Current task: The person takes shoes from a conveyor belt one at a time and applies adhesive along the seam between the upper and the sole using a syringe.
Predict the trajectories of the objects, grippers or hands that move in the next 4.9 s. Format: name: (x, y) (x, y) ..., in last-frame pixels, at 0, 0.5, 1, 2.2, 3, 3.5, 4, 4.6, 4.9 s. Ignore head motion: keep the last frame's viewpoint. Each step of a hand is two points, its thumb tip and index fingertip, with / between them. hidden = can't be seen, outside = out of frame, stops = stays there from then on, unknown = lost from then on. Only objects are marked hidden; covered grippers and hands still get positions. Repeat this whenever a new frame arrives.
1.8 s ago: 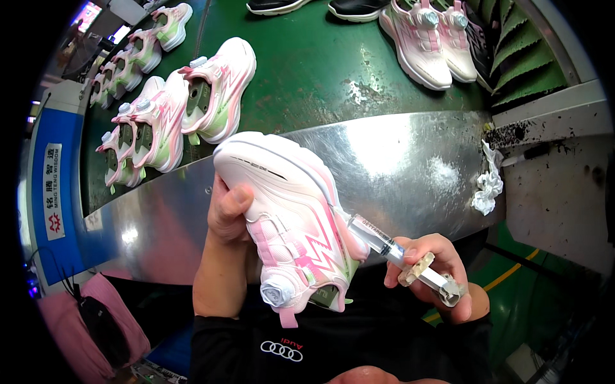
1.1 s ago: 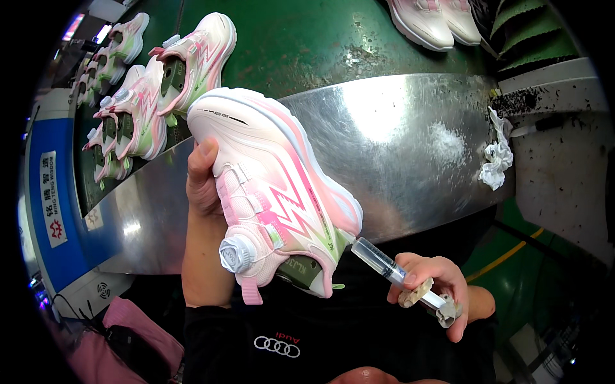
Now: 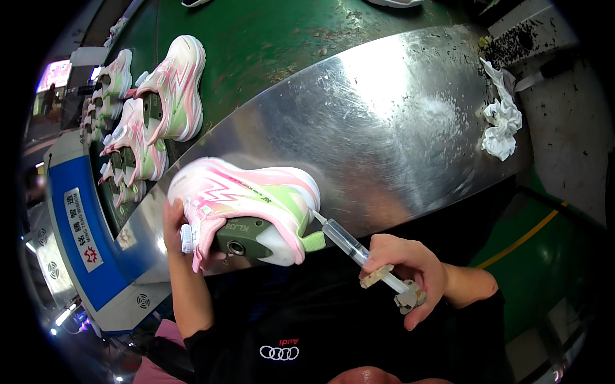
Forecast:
pink and white sneaker: (245, 206) (252, 226) (258, 240) (285, 226) (300, 210) (295, 196) (273, 208) (272, 20) outside
clear adhesive syringe: (365, 259) (343, 258) (342, 271) (419, 348) (410, 321) (398, 302) (425, 306) (416, 168) (418, 169)
left hand: (176, 203)/(197, 182) (209, 268)/(198, 240) (239, 296)/(234, 250) (342, 280)/(362, 216) (358, 244)/(361, 178) (343, 237)/(372, 194) (319, 263)/(350, 231) (277, 98)/(288, 75) (233, 123)/(227, 113)
right hand: (406, 333)/(364, 266) (372, 330)/(341, 267) (367, 344)/(336, 283) outside/(407, 369) (383, 374)/(392, 345) (382, 337)/(381, 322) (385, 340)/(400, 330) (384, 215)/(409, 162) (384, 219)/(410, 164)

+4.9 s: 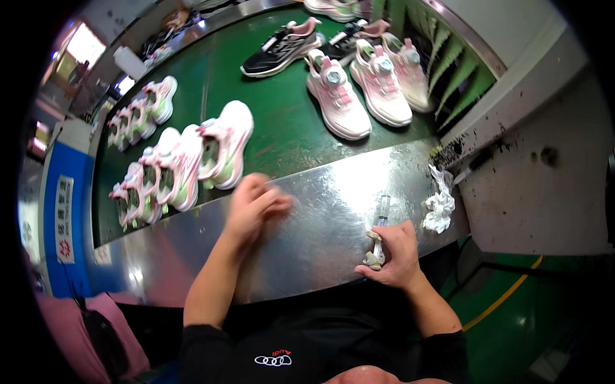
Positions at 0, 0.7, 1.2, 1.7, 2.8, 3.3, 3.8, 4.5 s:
pink and white sneaker: (226, 144) (235, 171) (270, 206) (284, 216) (317, 223) (316, 213) (316, 205) (313, 209)
clear adhesive syringe: (380, 233) (365, 219) (388, 221) (378, 226) (369, 221) (373, 223) (372, 229) (374, 255)
left hand: (269, 190)/(264, 182) (208, 186)/(193, 159) (229, 190)/(227, 157) (263, 187)/(273, 162) (315, 227)/(315, 188) (305, 210)/(304, 174) (294, 188)/(311, 171) (283, 180)/(298, 168)
right hand: (357, 265)/(375, 230) (350, 243)/(368, 211) (367, 245)/(385, 209) (374, 263)/(375, 215) (436, 250)/(373, 218) (424, 265)/(376, 220) (410, 267)/(373, 227) (408, 294)/(373, 256)

